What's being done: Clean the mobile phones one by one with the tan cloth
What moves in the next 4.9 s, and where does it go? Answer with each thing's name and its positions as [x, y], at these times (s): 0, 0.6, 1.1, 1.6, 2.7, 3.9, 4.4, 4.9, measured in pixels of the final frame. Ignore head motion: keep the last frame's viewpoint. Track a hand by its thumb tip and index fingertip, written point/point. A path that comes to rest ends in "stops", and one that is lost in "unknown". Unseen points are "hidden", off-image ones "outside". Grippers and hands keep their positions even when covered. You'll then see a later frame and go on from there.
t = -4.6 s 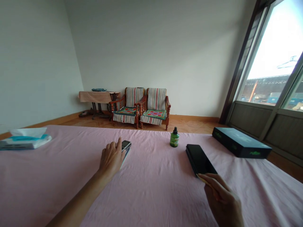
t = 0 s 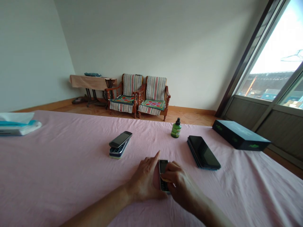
tan cloth: [164, 179] [167, 178] [173, 178] [169, 169] [166, 164] [164, 166] [163, 180] [173, 179]
left hand: [164, 200]/[161, 150] [166, 200]/[162, 152] [168, 200]/[165, 160] [168, 199]/[162, 153] [168, 200]/[158, 147] [167, 202]/[159, 148] [166, 200]/[160, 149] [169, 201]/[166, 162]
right hand: [171, 181]/[166, 189] [174, 181]/[168, 188] [177, 180]/[172, 187] [176, 171]/[170, 179] [169, 163]/[163, 170] [167, 166]/[164, 173] [167, 179]/[162, 185] [179, 182]/[169, 187]

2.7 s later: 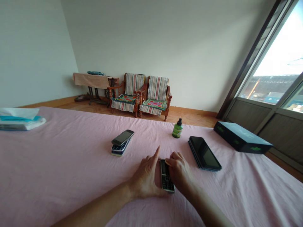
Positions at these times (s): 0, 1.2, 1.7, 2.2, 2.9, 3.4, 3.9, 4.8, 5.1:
tan cloth: [167, 163] [165, 165] [164, 178] [173, 178] [168, 178] [169, 178] [174, 176] [172, 176] [168, 179]
left hand: [168, 198]/[159, 146] [167, 199]/[161, 147] [166, 198]/[161, 148] [169, 199]/[167, 161] [168, 200]/[167, 165] stops
right hand: [170, 162]/[164, 169] [168, 165]/[165, 171] [168, 178]/[162, 183] [180, 181]/[170, 185] [175, 182]/[167, 184] [174, 182]/[168, 185] [177, 179]/[173, 186] [175, 180]/[172, 184] [173, 182]/[168, 186]

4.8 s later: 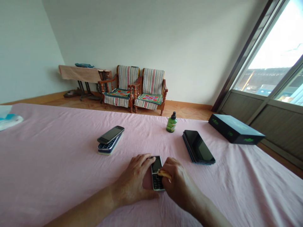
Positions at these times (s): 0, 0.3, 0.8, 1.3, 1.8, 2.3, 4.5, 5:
silver and black keypad phone: [157, 173] [156, 173] [158, 173] [158, 173] [159, 174] [164, 178] [198, 193] [198, 193]
tan cloth: [164, 174] [159, 178] [169, 181] [166, 177] [169, 179] [172, 172] [220, 149] [220, 150]
dark blue smartphone: [199, 146] [199, 146] [199, 146] [199, 146] [199, 146] [199, 146] [196, 145] [192, 145]
left hand: [156, 199]/[159, 162] [157, 197]/[160, 163] [159, 201]/[158, 162] [160, 200]/[158, 161] [158, 199]/[157, 161] [158, 191]/[152, 151] [194, 161]/[187, 145] unknown
right hand: [167, 179]/[163, 184] [164, 180]/[159, 185] [172, 182]/[170, 191] [171, 180]/[166, 190] [171, 179]/[163, 186] [174, 178]/[166, 180] [217, 147]/[214, 152] [217, 147]/[214, 153]

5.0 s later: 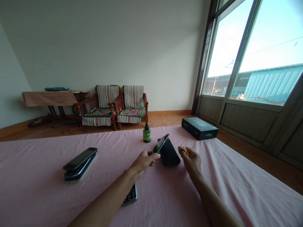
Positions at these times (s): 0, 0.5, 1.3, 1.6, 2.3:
dark blue smartphone: [157, 151] [146, 152] [157, 148] [164, 146] [169, 150]

